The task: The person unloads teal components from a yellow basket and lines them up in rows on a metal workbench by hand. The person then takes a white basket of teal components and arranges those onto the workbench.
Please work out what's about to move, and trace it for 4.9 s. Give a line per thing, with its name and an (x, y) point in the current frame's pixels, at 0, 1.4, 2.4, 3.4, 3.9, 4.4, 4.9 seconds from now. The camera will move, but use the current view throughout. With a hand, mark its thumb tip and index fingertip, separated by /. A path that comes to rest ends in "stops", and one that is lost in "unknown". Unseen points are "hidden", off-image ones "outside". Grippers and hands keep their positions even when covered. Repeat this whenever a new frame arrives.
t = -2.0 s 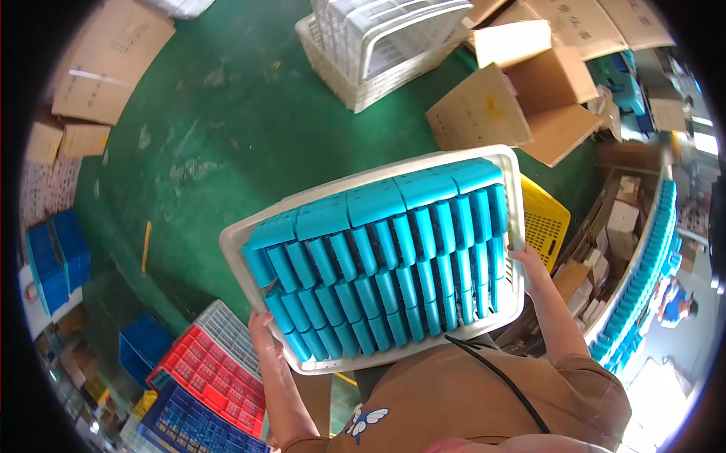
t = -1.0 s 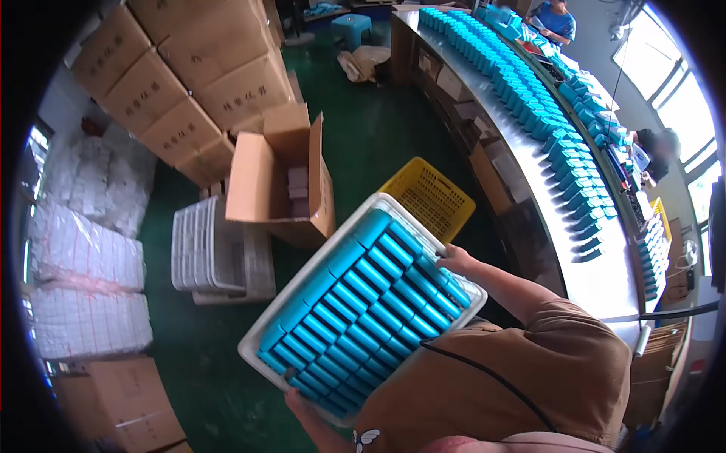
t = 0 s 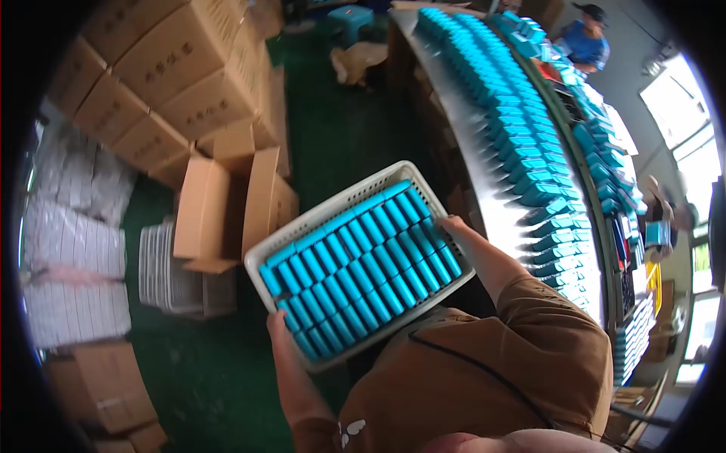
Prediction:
row of teal components: (380, 270) (369, 266) (381, 261) (381, 260) (382, 258) (378, 259) (392, 255)
row of teal components: (363, 234) (352, 240) (360, 237) (362, 229) (365, 226) (362, 227) (374, 222)
row of teal components: (395, 297) (388, 294) (404, 286) (404, 288) (403, 287) (397, 290) (408, 284)
left hand: (282, 310)/(283, 310) (291, 336)/(288, 340) (297, 334)/(296, 341) (281, 323)/(278, 335) (295, 333)/(287, 339) (315, 338)/(304, 337) (369, 349)/(354, 343)
right hand: (433, 220)/(439, 222) (447, 259)/(453, 264) (467, 258)/(468, 263) (506, 284)/(506, 280) unknown

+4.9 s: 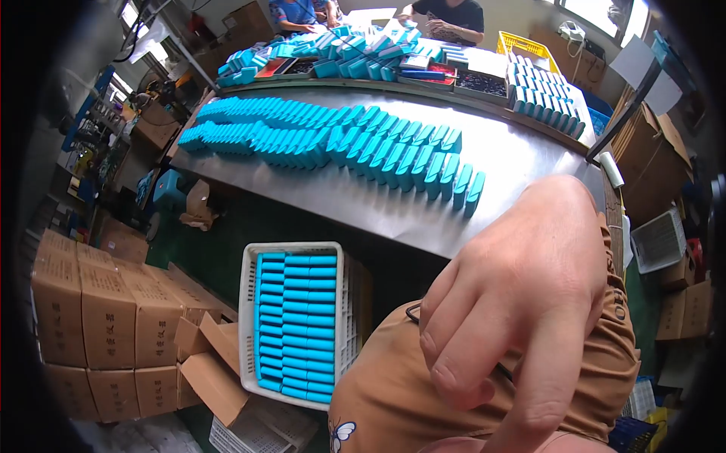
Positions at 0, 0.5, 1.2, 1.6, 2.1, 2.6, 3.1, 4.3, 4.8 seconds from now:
row of teal components: (296, 311) (296, 311) (296, 311) (292, 304) (291, 304) (272, 304) (317, 224) (511, 161) (339, 155)
left hand: (353, 362)/(347, 366) (404, 384)/(392, 384) (297, 344)/(293, 355) (292, 335)/(289, 354) (291, 330)/(289, 349) (281, 340)/(273, 359) (283, 275)/(252, 284) (474, 156)/(458, 130) (338, 307)/(324, 310)
right hand: (538, 391)/outside (418, 176)/(406, 198) (304, 260)/(300, 250) (296, 274)/(298, 254) (296, 273)/(300, 254) (287, 275)/(288, 250) (359, 201)/(372, 169) (540, 206)/(560, 195) (508, 210)/(508, 207)

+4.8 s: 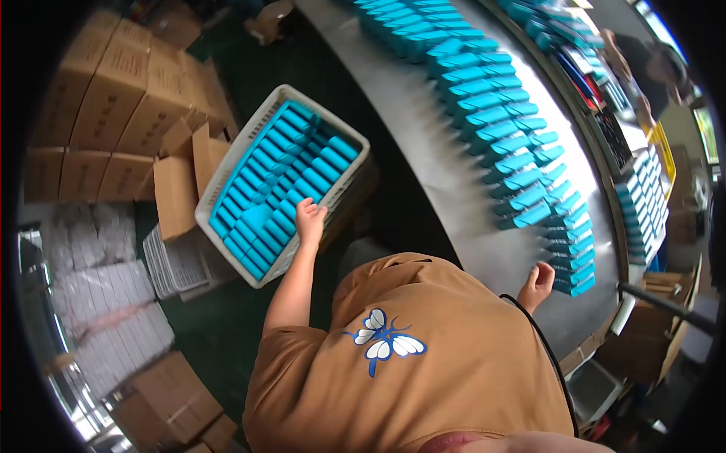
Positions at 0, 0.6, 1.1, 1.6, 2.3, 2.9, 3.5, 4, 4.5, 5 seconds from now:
row of teal components: (267, 159) (267, 159) (266, 151) (265, 152) (252, 144) (511, 193) (561, 293) (563, 293) (563, 293) (391, 108)
left hand: (325, 206)/(311, 198) (251, 182)/(241, 189) (248, 176)/(236, 188) (250, 173)/(238, 187) (234, 178)/(213, 184) (458, 177)/(435, 123) (541, 269)/(556, 236) (483, 278)/(498, 251) (333, 274)/(329, 260) (305, 236)/(304, 219)
right hand: (535, 265)/(538, 263) (295, 123)/(297, 110) (288, 127)/(301, 109) (290, 126)/(304, 109) (285, 125)/(300, 98) (554, 252)/(583, 259) (549, 326)/(565, 339) (537, 321)/(564, 336) (536, 318)/(562, 337) (495, 306)/(514, 319)

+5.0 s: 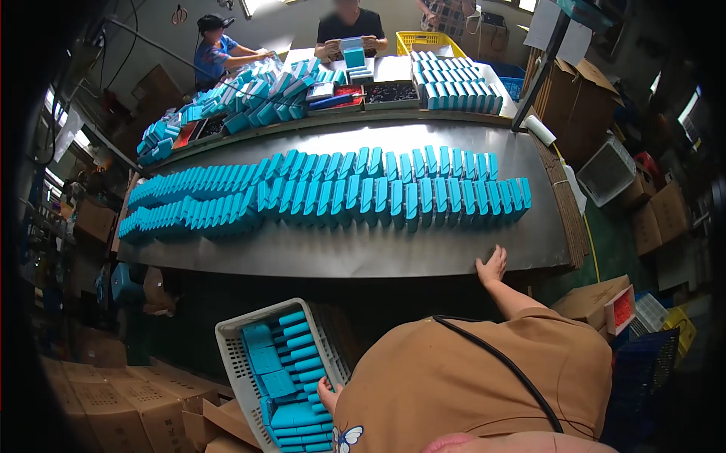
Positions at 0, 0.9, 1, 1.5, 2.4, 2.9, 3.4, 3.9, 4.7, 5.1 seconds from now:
left hand: (340, 386)/(326, 378) (288, 394)/(272, 395) (288, 380)/(263, 384) (284, 394)/(270, 387) (263, 413)/(254, 408) (270, 422)/(258, 426) (262, 417)/(246, 422) (284, 435)/(278, 447) (284, 431)/(288, 442) (278, 425)/(282, 434)
right hand: (478, 259)/(497, 245) (275, 344)/(265, 339) (269, 354)/(251, 355) (270, 358)/(247, 368) (263, 335)/(241, 345) (288, 396)/(285, 376) (274, 367)/(272, 357) (267, 406)/(262, 393) (274, 416)/(265, 391) (264, 406)/(258, 380)

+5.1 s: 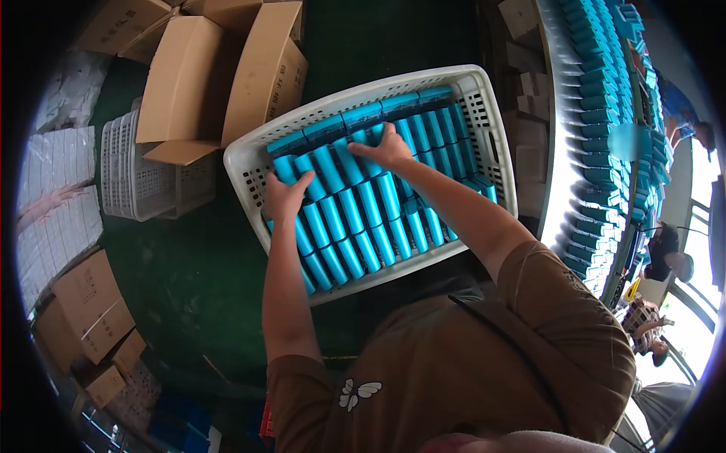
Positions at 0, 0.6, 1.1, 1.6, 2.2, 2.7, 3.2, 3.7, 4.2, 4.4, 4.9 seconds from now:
short row of teal components: (331, 165) (333, 161) (522, 227) (547, 399) (535, 404) (531, 389) stops
left hand: (310, 174)/(284, 171) (312, 174)/(274, 173) (482, 246)/(442, 214) (544, 401)/(566, 392) (538, 403)/(555, 397) outside/(559, 447) outside outside outside unknown
right hand: (347, 150)/(387, 127) (358, 161)/(391, 128) (533, 266)/(577, 234) (533, 411)/(540, 416) (523, 406)/(522, 417) (516, 393)/(519, 404) (507, 391)/(510, 402) (497, 397)/(500, 403) (497, 400)/(499, 403) (508, 387)/(514, 388) (530, 316)/(536, 304)

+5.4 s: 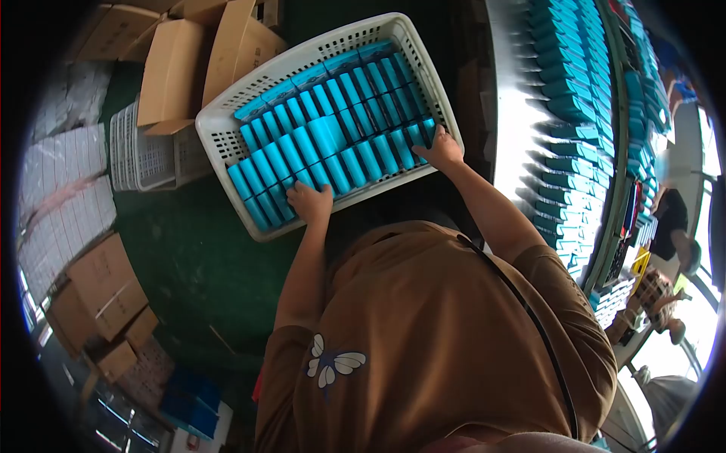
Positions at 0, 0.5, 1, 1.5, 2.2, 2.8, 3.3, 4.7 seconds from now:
row of teal components: (374, 159) (375, 157) (374, 156) (367, 143) (488, 351) (487, 353) (495, 354) (495, 354)
left hand: (326, 185)/(299, 184) (332, 171)/(300, 178) (327, 179)/(294, 181) (288, 164)/(242, 149) (494, 337)/(512, 318) (483, 353)/(508, 338) (439, 309)/(445, 291) (234, 175)/(235, 174)
right hand: (415, 150)/(441, 128) (412, 144)/(439, 132) (419, 147)/(444, 136) (437, 175)/(487, 153) (474, 376)/(479, 385) (471, 373)/(477, 378) (505, 377)/(519, 379) (411, 268)/(416, 263)

